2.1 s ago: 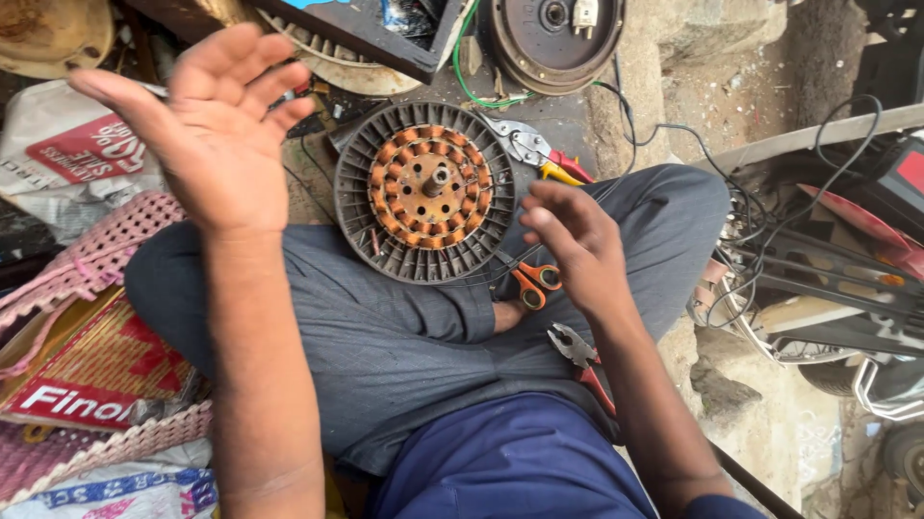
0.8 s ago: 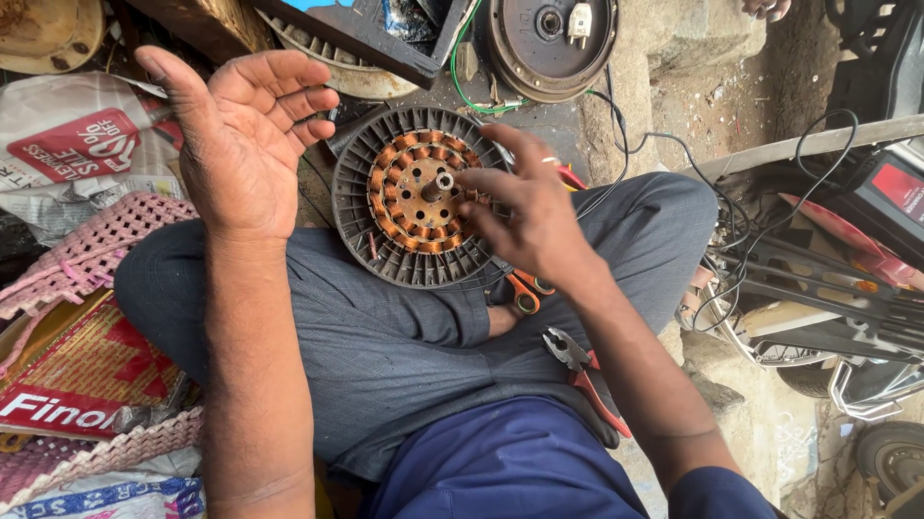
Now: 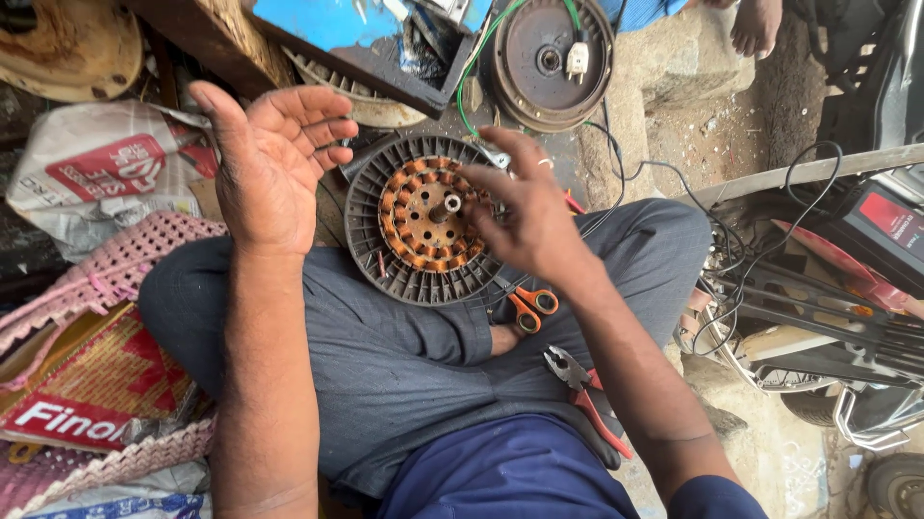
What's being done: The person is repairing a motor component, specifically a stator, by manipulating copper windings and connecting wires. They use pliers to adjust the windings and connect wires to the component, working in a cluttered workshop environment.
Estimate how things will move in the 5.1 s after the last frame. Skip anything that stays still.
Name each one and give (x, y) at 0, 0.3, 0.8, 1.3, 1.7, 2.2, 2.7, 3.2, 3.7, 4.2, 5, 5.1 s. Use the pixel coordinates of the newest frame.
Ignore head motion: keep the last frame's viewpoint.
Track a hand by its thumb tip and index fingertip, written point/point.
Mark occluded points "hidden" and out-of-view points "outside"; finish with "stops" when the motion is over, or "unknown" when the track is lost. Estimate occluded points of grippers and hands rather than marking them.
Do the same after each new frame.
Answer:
motor stator with copper windings: (435, 215) (435, 215) (435, 215) (435, 215) (435, 215) (435, 215) (438, 216) (428, 232) (432, 222) (422, 216) stops
left hand: (192, 107)/(326, 103) (193, 99)/(330, 102) (198, 98)/(331, 101) (196, 98)/(331, 103) (199, 100)/(333, 102) (230, 101)/(325, 108) (460, 229)/(413, 152) (416, 189)/(435, 165) (453, 202)/(451, 164) (442, 280)/(440, 269) (447, 258)/(445, 245) (451, 258)/(445, 243)
right hand: (474, 209)/(463, 174) (475, 199)/(469, 184) (487, 210)/(480, 188) (498, 187)/(495, 181) (504, 174)/(499, 172) (552, 177)/(549, 176) (521, 202)/(529, 178) (524, 227)/(532, 202) (462, 272)/(464, 258) (478, 272)/(483, 268) (471, 276)/(473, 256) (472, 272)/(473, 255)

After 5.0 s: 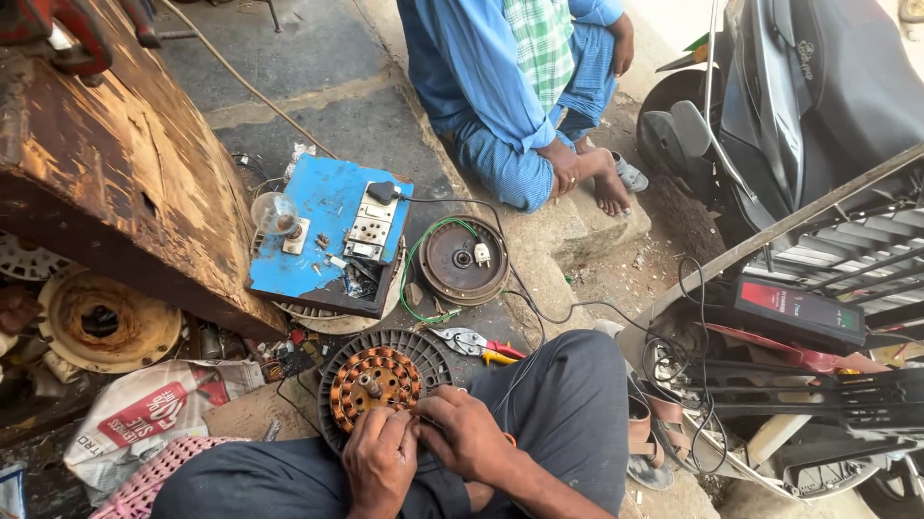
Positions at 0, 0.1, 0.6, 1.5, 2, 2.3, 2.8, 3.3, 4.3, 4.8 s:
left hand: (408, 422)/(404, 411) (412, 421)/(404, 409) (413, 418)/(406, 412) (252, 440)/(241, 435) unknown
right hand: (422, 430)/(420, 411) (423, 426)/(420, 411) (428, 420)/(420, 399) (424, 416)/(419, 403) (452, 404)/(458, 388) (490, 398)/(495, 384) (516, 423)/(520, 412) (423, 423)/(412, 407) (541, 449)/(539, 425) (568, 516)/(557, 480)

